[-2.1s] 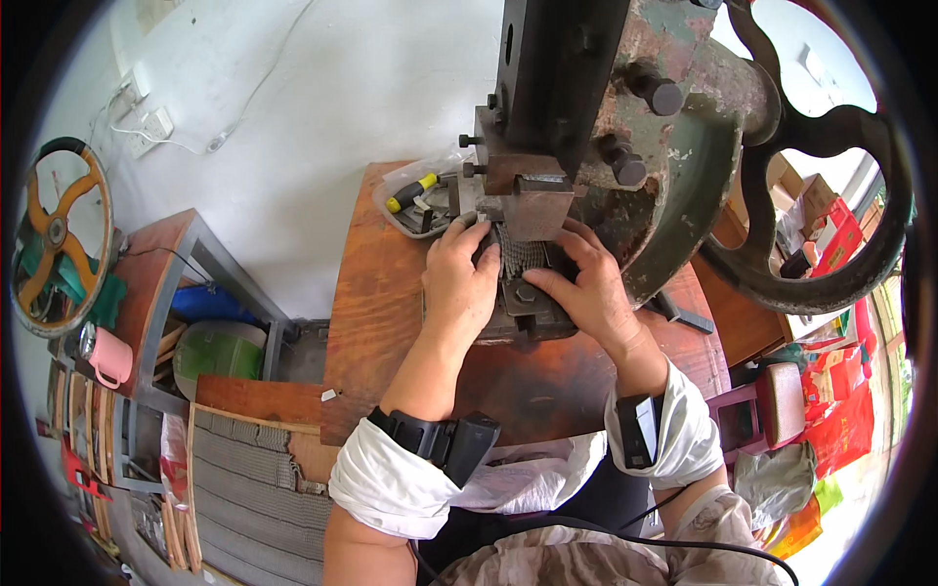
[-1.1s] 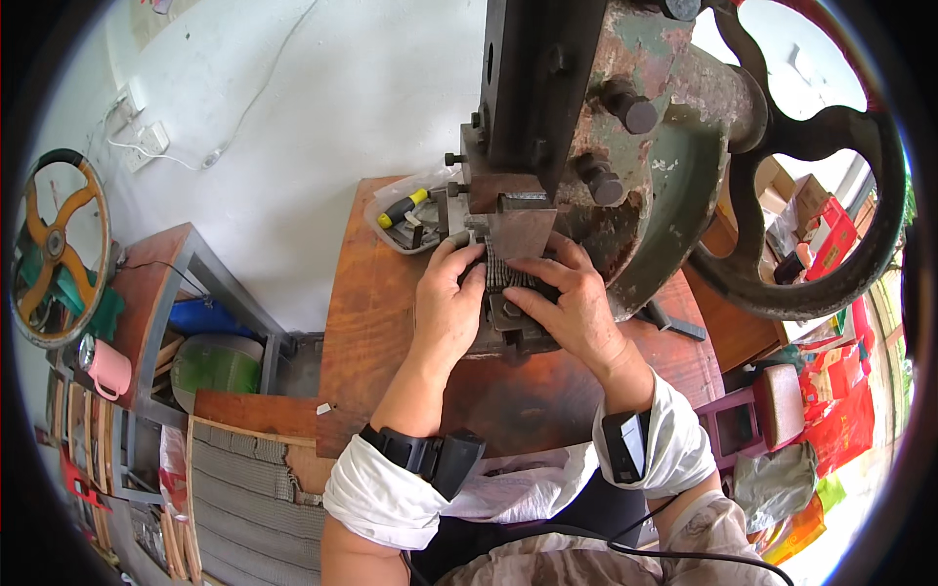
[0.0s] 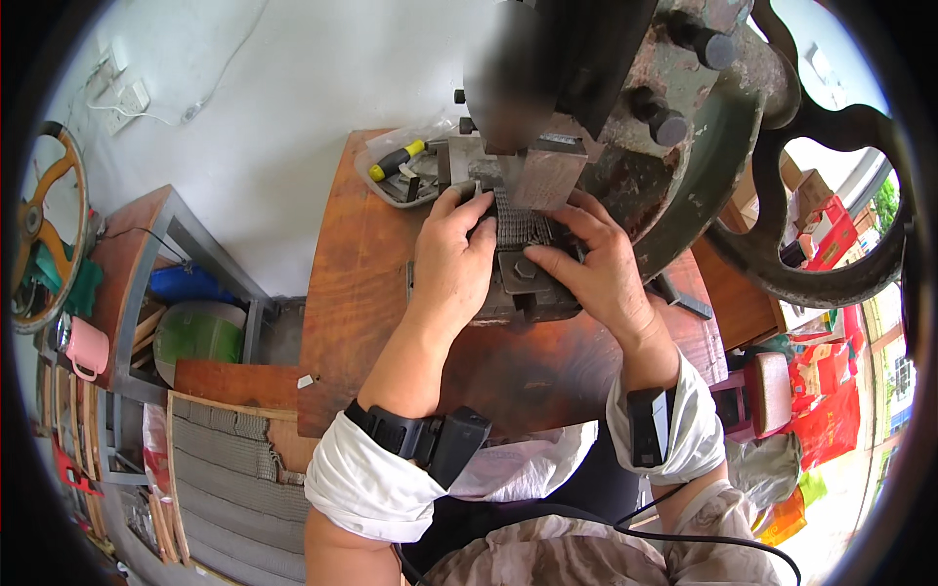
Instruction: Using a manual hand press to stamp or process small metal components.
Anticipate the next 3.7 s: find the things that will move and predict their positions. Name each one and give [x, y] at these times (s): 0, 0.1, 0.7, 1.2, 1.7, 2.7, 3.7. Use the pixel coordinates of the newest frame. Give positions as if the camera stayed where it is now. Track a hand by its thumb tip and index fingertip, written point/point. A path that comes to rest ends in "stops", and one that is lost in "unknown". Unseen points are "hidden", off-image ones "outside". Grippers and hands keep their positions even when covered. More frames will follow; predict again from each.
bunch of thin gray metal pins: [517, 227] [518, 225] [517, 229] [522, 227] [523, 228] [537, 232] [515, 231]
left hand: [489, 220]/[489, 195] [491, 217]/[493, 194] [490, 232]/[490, 202] [491, 226]/[488, 197] [491, 226]/[486, 204] [491, 242]/[492, 223] [485, 237]/[479, 217]
right hand: [536, 252]/[545, 210] [535, 249]/[543, 207] [539, 259]/[543, 226] [539, 252]/[544, 219] [581, 242]/[581, 221] unknown

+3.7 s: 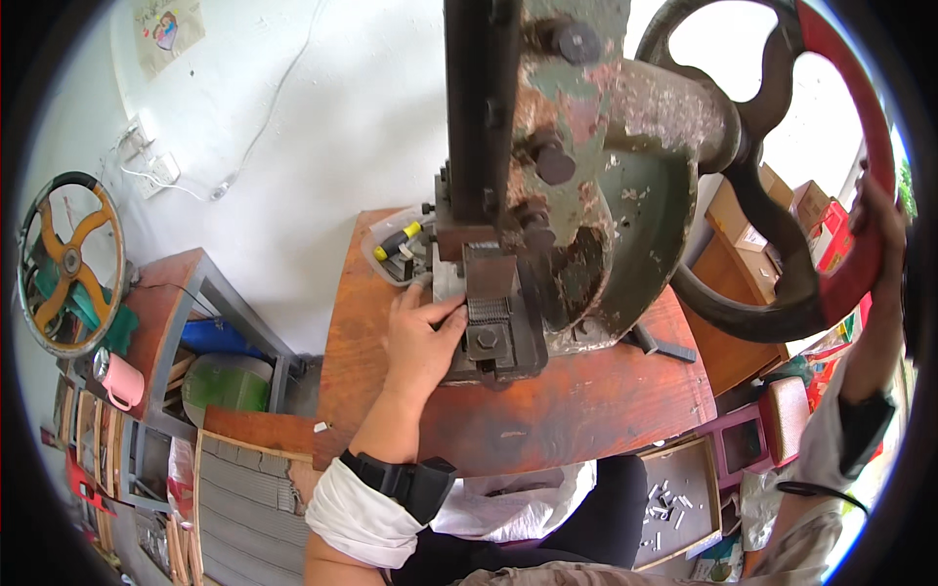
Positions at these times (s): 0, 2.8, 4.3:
black press handwheel with red-wrapped rim: [755, 139] hidden [714, 255]
bunch of thin gray metal pins: [488, 309] [499, 427] [511, 420]
left hand: [462, 317]/[458, 299] [509, 446]/[486, 413] [519, 439]/[493, 400]

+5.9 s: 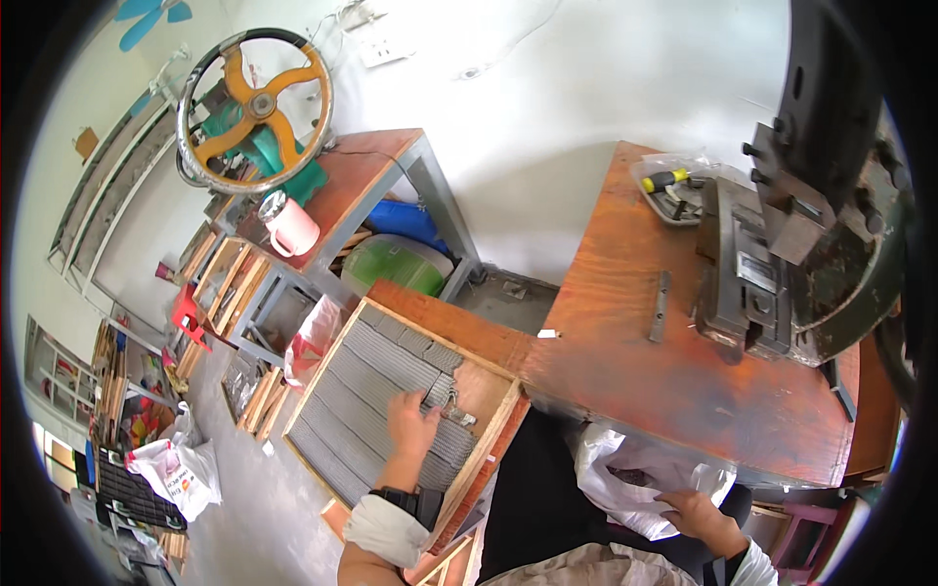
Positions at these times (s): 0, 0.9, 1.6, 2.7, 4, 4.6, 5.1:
bunch of thin gray metal pins: [438, 391] [441, 391] [447, 381] [679, 386] [732, 276] [749, 280] [752, 281]
left hand: [433, 408]/[426, 397] [449, 403]/[429, 392] [443, 397]/[429, 393] [662, 408]/[666, 370] [713, 265]/[720, 243] [726, 272]/[732, 251] [731, 275]/[737, 254]
right hand: [663, 519]/[658, 501] [613, 509]/[607, 496] [623, 511]/[617, 497] [684, 406]/[698, 353] [756, 383]/[765, 368] [766, 300]/[782, 303] [754, 293]/[780, 274]

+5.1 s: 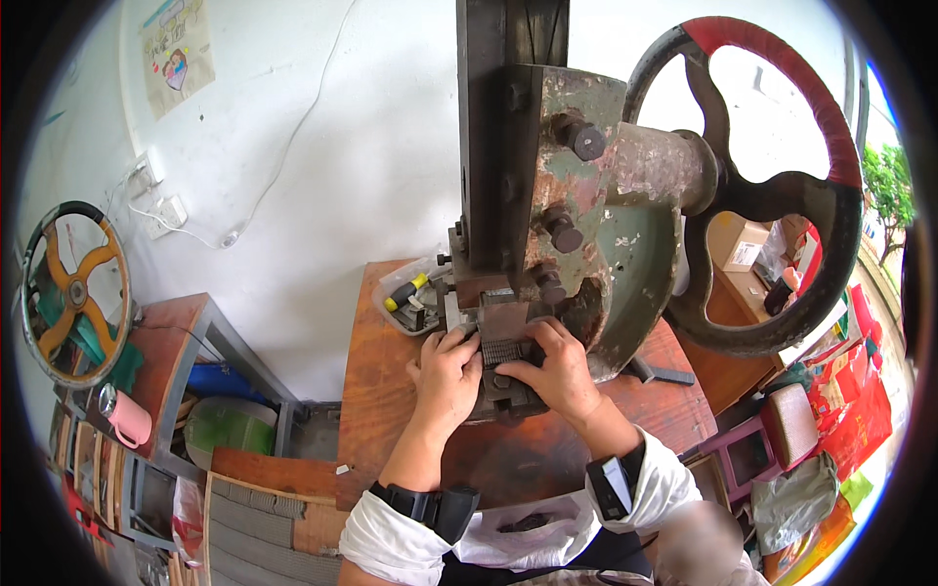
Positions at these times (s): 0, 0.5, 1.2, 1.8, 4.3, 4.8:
bunch of thin gray metal pins: [503, 352] [501, 352] [497, 351] [496, 352] [500, 347] [482, 348]
left hand: [480, 357]/[479, 336] [479, 359]/[480, 346] [476, 360]/[478, 339] [472, 361]/[472, 346] [519, 360]/[476, 345] [501, 360]/[463, 338]
right hand: [506, 363]/[528, 334] [521, 363]/[526, 337] [513, 365]/[513, 342] [574, 371]/[579, 354] unknown

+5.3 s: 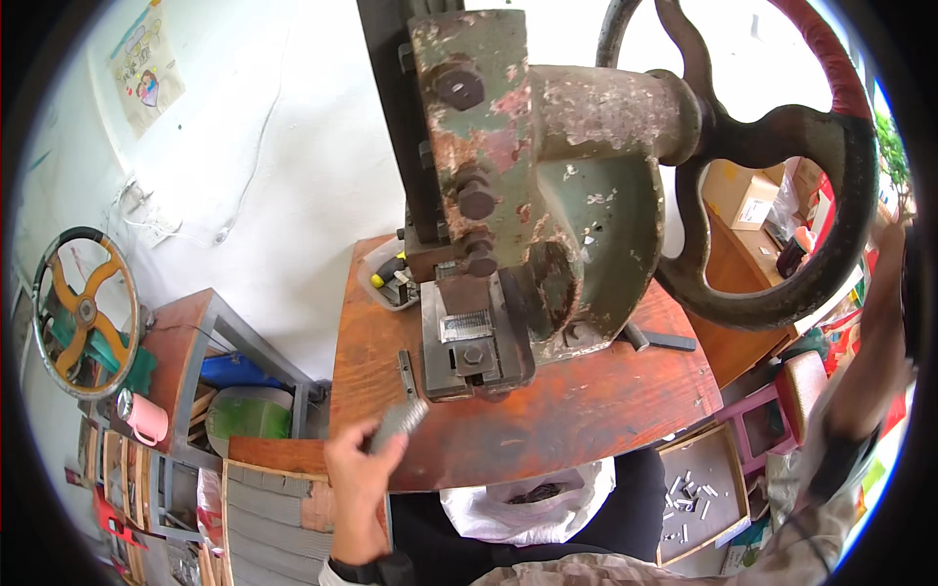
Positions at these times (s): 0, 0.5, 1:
bunch of thin gray metal pins: [399, 422] [489, 446] [488, 444]
left hand: [401, 436]/[384, 425] [493, 468]/[463, 423] [493, 464]/[454, 420]
right hand: [890, 379]/[885, 298] [519, 469]/[503, 428] [513, 468]/[497, 421]

